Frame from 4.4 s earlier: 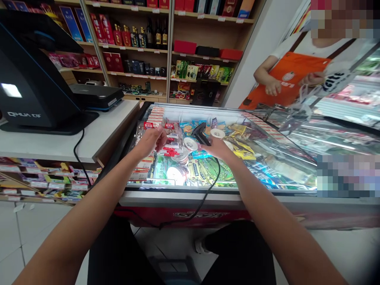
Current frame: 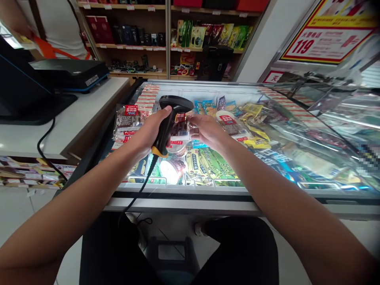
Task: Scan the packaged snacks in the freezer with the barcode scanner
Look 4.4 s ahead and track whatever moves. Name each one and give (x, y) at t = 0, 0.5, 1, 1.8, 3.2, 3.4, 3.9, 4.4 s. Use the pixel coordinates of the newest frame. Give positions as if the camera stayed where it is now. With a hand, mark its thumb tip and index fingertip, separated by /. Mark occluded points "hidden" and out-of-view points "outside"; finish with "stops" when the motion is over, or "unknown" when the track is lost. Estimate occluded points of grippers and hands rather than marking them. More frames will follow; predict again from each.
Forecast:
black and yellow barcode scanner: (168, 121) (173, 130) (163, 120) (171, 129) (163, 125) (169, 130) (171, 127) (174, 131)
clear snack packet with red label: (180, 127) (196, 119) (223, 119) (225, 124) hidden hidden hidden hidden
clear snack packet with red label: hidden hidden (172, 129) (178, 135) (225, 119) (225, 119) (225, 119) hidden
clear snack packet with red label: hidden hidden hidden hidden (172, 134) (172, 134) (183, 130) (196, 118)
left hand: (170, 105)/(175, 124) (181, 113)/(188, 131) (168, 105)/(171, 124) (178, 116)/(177, 133) (170, 114)/(164, 130) (176, 119)/(171, 134) (174, 110)/(177, 128) (179, 114)/(183, 132)
right hand: (186, 116)/(189, 123) (205, 107)/(207, 112) (229, 103)/(233, 113) (182, 126)/(182, 130) (236, 108)/(235, 103) (202, 119)/(199, 122) (191, 122)/(194, 126) (207, 108)/(212, 112)

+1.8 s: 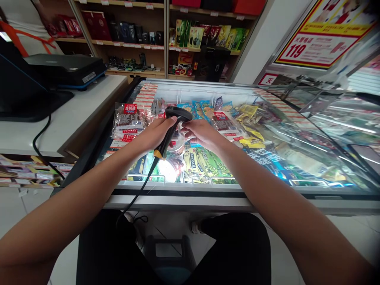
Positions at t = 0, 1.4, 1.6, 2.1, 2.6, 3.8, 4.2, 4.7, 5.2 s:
black and yellow barcode scanner: (170, 127) (163, 124) (169, 128) (170, 125) (173, 129) hidden (170, 130) stops
clear snack packet with red label: (178, 133) (222, 119) (222, 119) (222, 119) hidden hidden hidden hidden hidden
clear snack packet with red label: hidden (173, 131) (173, 131) (182, 128) (195, 116) hidden (227, 120) hidden hidden
clear snack packet with red label: hidden hidden hidden hidden hidden (174, 134) (181, 133) (203, 109) (210, 106)
left hand: (178, 115)/(176, 131) (170, 113)/(163, 128) (176, 118)/(170, 133) (174, 109)/(177, 127) (179, 113)/(182, 131) unknown
right hand: (181, 125)/(180, 129) (233, 108)/(232, 103) (200, 118)/(198, 121) (190, 121)/(192, 125) (206, 108)/(210, 112) (203, 118)/(200, 121) (191, 122)/(192, 126) (216, 101)/(218, 101) (222, 101)/(222, 100)

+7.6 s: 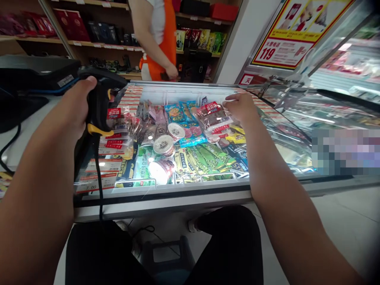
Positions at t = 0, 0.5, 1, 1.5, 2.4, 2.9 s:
black and yellow barcode scanner: (131, 125) (105, 116) (139, 123) (142, 118) (154, 127) (164, 134)
clear snack packet with red label: (118, 121) (119, 123) (153, 133) (157, 126) (170, 115) (185, 107)
right hand: (222, 103)/(223, 101) (180, 115)/(177, 117) (169, 125)/(171, 121) (164, 122)/(169, 107) (181, 103)/(181, 105) (198, 94)/(198, 97)

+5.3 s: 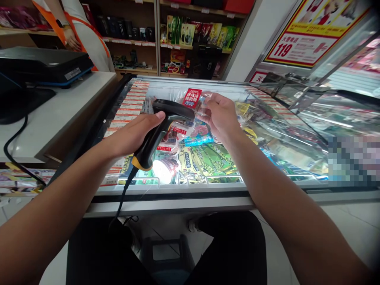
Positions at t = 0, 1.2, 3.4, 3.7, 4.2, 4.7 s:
clear snack packet with red label: (189, 111) (211, 101) (220, 122) hidden hidden hidden
clear snack packet with red label: (169, 136) (169, 136) (202, 87) (223, 108) stops
right hand: (204, 95)/(200, 96) (227, 87)/(222, 83) (214, 88)/(217, 97) (236, 100)/(241, 106) (177, 128)/(179, 121) (181, 120)/(181, 122)

